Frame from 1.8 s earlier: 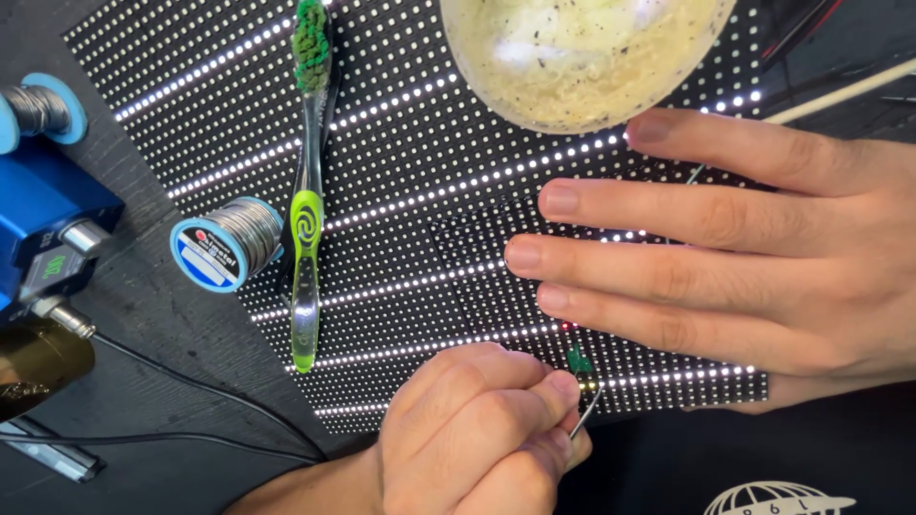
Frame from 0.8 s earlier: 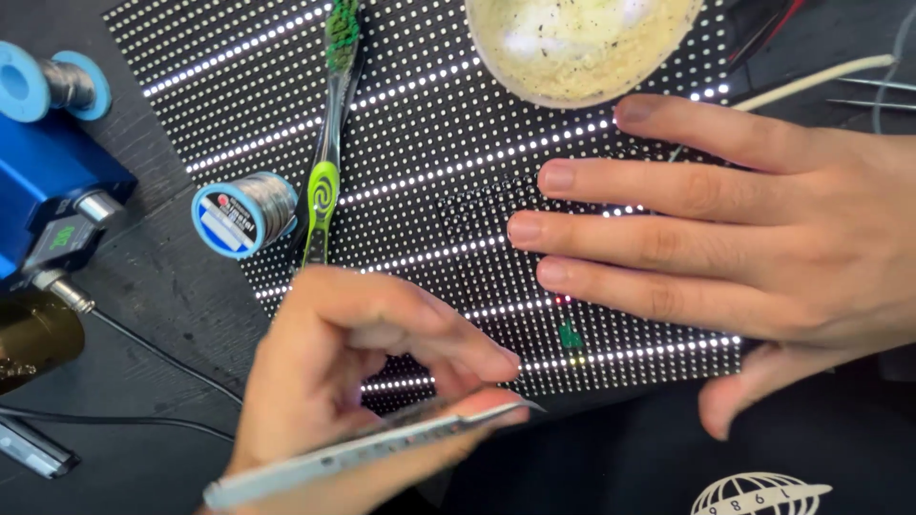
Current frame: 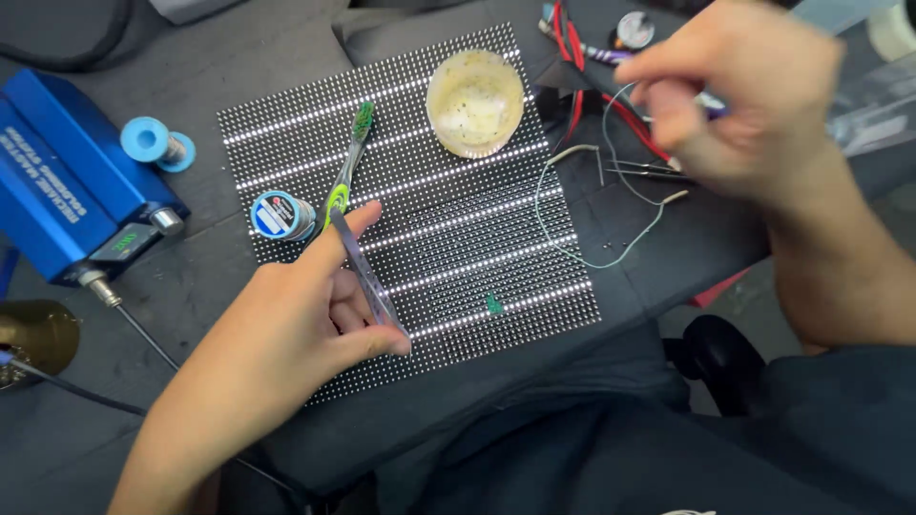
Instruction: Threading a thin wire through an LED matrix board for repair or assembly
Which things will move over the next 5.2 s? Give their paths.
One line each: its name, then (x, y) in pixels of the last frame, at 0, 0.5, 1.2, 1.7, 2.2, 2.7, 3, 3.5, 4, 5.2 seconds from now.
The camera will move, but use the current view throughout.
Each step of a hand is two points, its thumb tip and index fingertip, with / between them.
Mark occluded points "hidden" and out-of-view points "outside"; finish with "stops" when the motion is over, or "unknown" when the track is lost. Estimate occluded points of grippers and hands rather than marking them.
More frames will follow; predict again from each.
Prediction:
curved steel tweezers with holes: (366, 279) (371, 250) stops
thin pale blue wire with white needle probes: (601, 265) (603, 263) (671, 218) (796, 306) (720, 402) (625, 449) (526, 438) (485, 403) (474, 387) (513, 351)
left hand: (409, 351)/(387, 206) (398, 352)/(373, 217) (573, 239)/(612, 231) (651, 173)/(662, 173) (728, 367)/(829, 362) (579, 347)/(604, 336) (509, 310)/(528, 307) (490, 259)/(497, 255) (473, 249)/(480, 252) (477, 236)/(487, 254)
right hand: (665, 76)/(622, 70) (696, 129)/(715, 45) outside/(909, 90) outside outside (714, 364)/(715, 351) (602, 319)/(622, 305) (587, 316)/(590, 312) (578, 318)/(574, 314) (578, 348)/(575, 327)

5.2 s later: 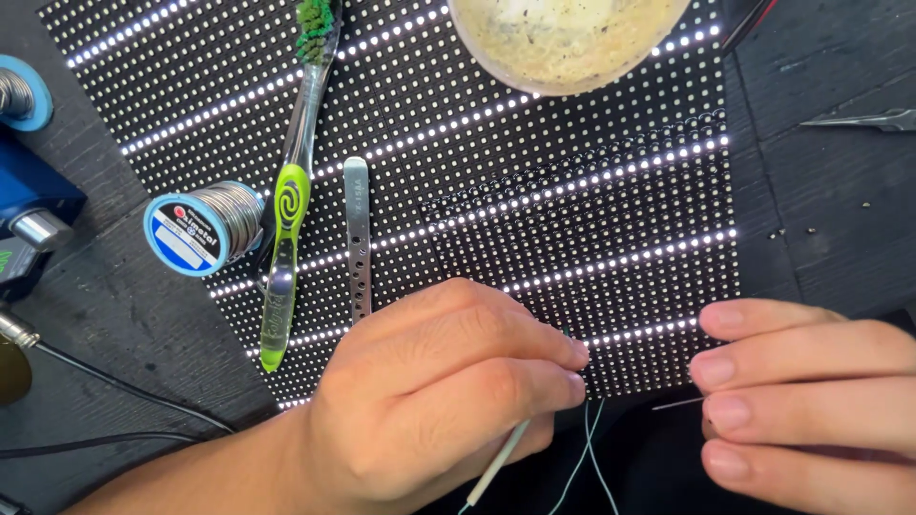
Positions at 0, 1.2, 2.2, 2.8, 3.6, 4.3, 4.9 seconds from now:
thin pale blue wire with white needle probes: (594, 458) (592, 471) outside outside outside outside outside
left hand: (554, 381)/(572, 390) (557, 382)/(569, 396) (478, 459)/(512, 432) (456, 461)/(473, 447) (452, 457)/(459, 451) (448, 465)/(455, 451) (448, 450)/(456, 457)
right hand: (714, 477)/(718, 455) (714, 440)/(761, 476) (602, 448)/(617, 455) (574, 469)/(590, 476) (621, 482)/(612, 433) (699, 454)/(631, 405) (581, 438)/(585, 444)

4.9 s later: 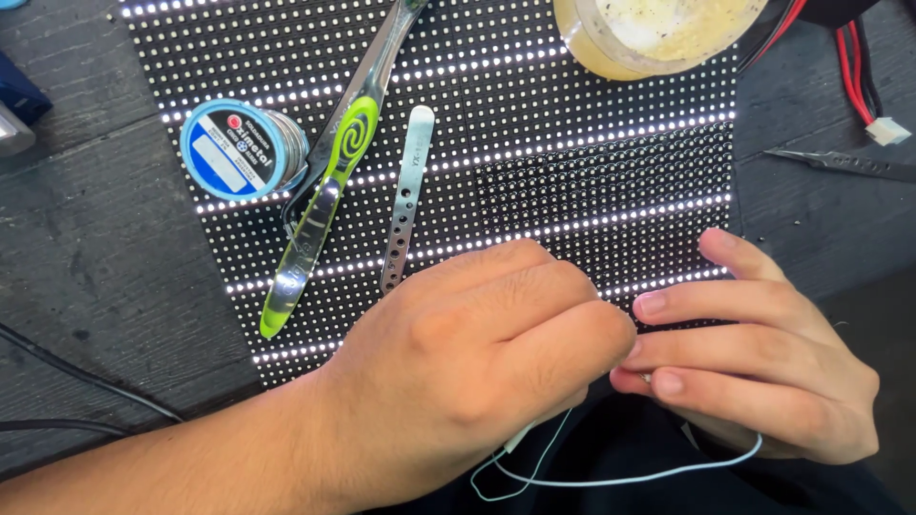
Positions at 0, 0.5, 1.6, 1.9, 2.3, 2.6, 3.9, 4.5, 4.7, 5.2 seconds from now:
thin pale blue wire with white needle probes: (572, 484) (567, 471) (592, 409) (597, 410) (603, 414) (617, 413) (628, 404) (626, 405) (623, 405) (615, 407)
left hand: (612, 335)/(588, 359) (630, 303)/(619, 324) (652, 295)/(643, 307) (656, 295)/(646, 307) (663, 297)/(650, 311) (675, 300)/(656, 311) (685, 300)/(661, 308) (678, 301)/(661, 310) stops
right hand: (629, 383)/(658, 371) (672, 379)/(676, 364) (678, 373)/(674, 354) (680, 369)/(671, 351) (675, 363)/(670, 347) (669, 368)/(678, 349) (677, 369)/(683, 348) (679, 367)/(684, 349) (676, 367)/(682, 344) (676, 367)/(677, 345)

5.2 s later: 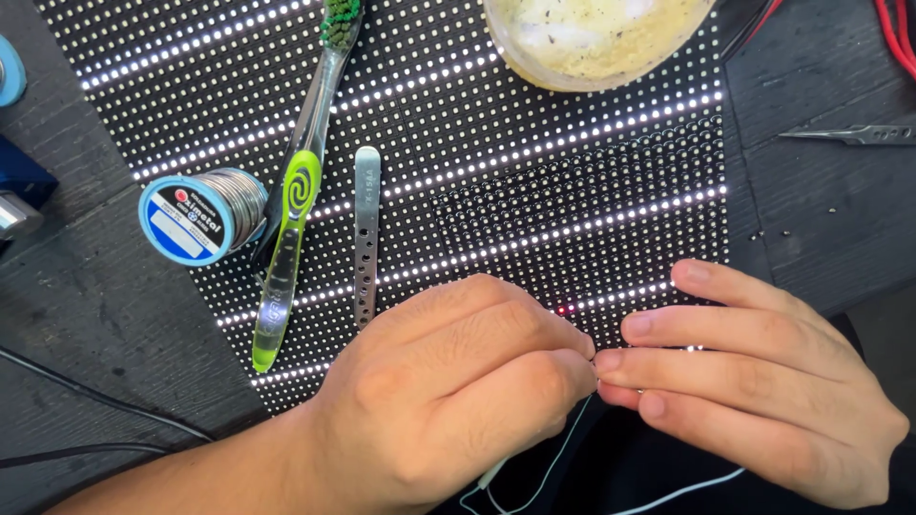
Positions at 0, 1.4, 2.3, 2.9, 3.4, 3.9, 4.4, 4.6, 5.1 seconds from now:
thin pale blue wire with white needle probes: (548, 472) outside outside stops
left hand: (580, 372)/(580, 372) (555, 370)/(569, 374) (552, 369)/(566, 373) stops

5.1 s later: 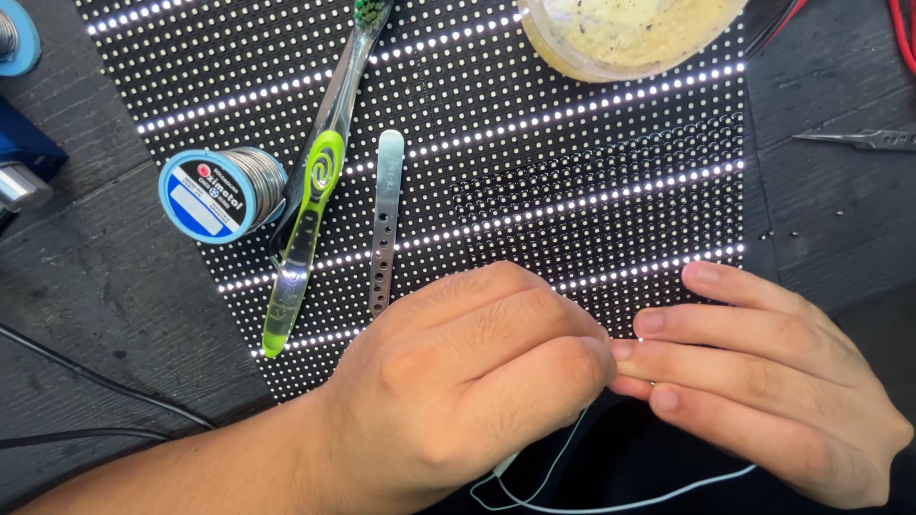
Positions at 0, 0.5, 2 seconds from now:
thin pale blue wire with white needle probes: (572, 511) (575, 511) (591, 512)
left hand: (592, 353)/(598, 366) (590, 354)/(597, 361) (610, 360)/(599, 373)

